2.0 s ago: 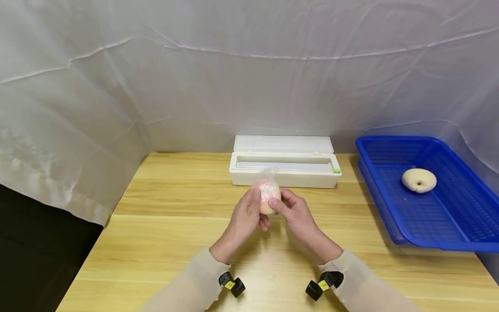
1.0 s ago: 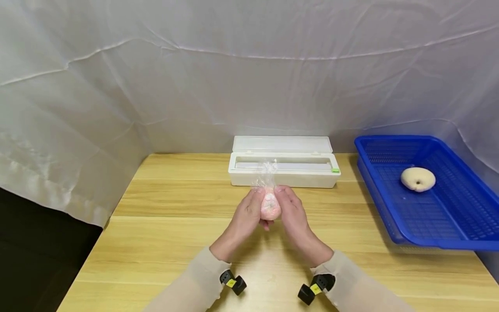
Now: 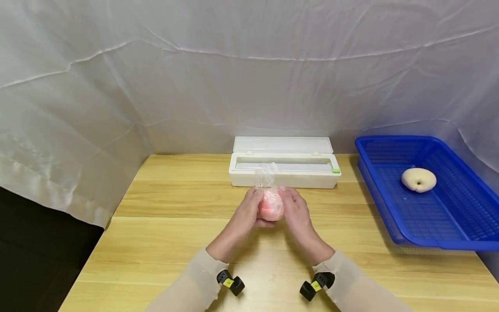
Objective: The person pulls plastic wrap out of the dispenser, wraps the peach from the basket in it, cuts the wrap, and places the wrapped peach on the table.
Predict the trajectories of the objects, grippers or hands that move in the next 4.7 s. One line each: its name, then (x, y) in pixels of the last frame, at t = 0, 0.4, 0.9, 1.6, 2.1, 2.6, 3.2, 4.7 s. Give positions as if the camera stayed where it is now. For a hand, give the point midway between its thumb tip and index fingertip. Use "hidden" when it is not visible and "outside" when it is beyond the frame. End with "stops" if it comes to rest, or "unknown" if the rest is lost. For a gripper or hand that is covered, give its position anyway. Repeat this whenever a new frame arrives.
pink peach in plastic wrap: (271, 205) (273, 199) (273, 206) (265, 205) (262, 205) (262, 208) (258, 209) (271, 209)
left hand: (266, 190) (258, 184) (274, 201) (267, 203) (265, 203) (264, 207) (261, 207) (272, 208)
right hand: (281, 189) (290, 190) (286, 193) (302, 184) (308, 178) (310, 175) (316, 174) (284, 184)

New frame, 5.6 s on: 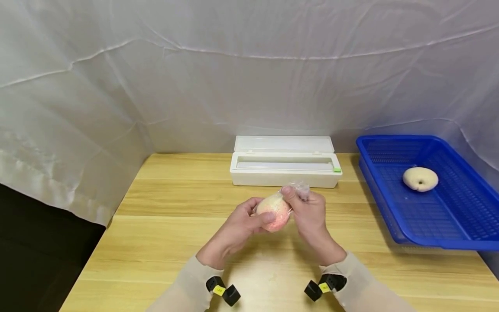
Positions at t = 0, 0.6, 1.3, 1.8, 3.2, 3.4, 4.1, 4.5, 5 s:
pink peach in plastic wrap: (273, 213) (273, 220) (275, 221) (274, 226) (272, 214) (274, 213) (274, 212) (276, 213) (270, 207)
left hand: (277, 210) (275, 218) (272, 218) (270, 212) (279, 202) (276, 198) (276, 199) (279, 194) (270, 193)
right hand: (285, 188) (290, 188) (282, 198) (271, 207) (278, 197) (279, 194) (281, 198) (280, 198) (276, 193)

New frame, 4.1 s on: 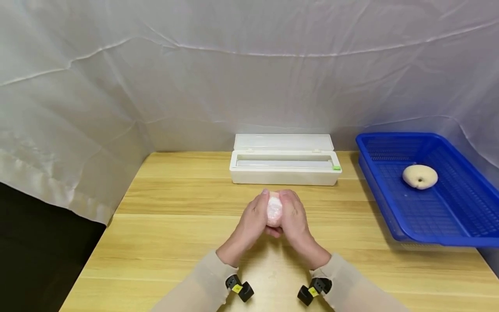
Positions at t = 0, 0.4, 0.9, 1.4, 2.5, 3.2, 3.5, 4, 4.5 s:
left hand: (276, 197) (278, 191) (270, 190) (273, 196) (266, 189) (271, 192) (272, 188) (267, 195) (263, 185)
right hand: (281, 196) (280, 196) (276, 191) (276, 199) (267, 197) (273, 191) (277, 189) (274, 189) (269, 205)

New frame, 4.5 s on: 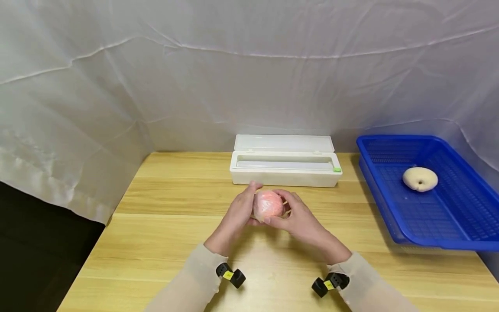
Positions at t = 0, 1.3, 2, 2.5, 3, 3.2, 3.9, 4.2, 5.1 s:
pink peach in plastic wrap: (268, 206) (269, 204) (269, 200) (270, 202) (271, 202) (269, 202) (217, 201) (191, 202) (196, 205)
left hand: (263, 186) (264, 193) (269, 193) (268, 195) (272, 198) (274, 201) (221, 197) (195, 197) (200, 182)
right hand: (269, 206) (266, 205) (274, 200) (274, 202) (274, 202) (273, 203) (288, 206) (294, 206) (313, 190)

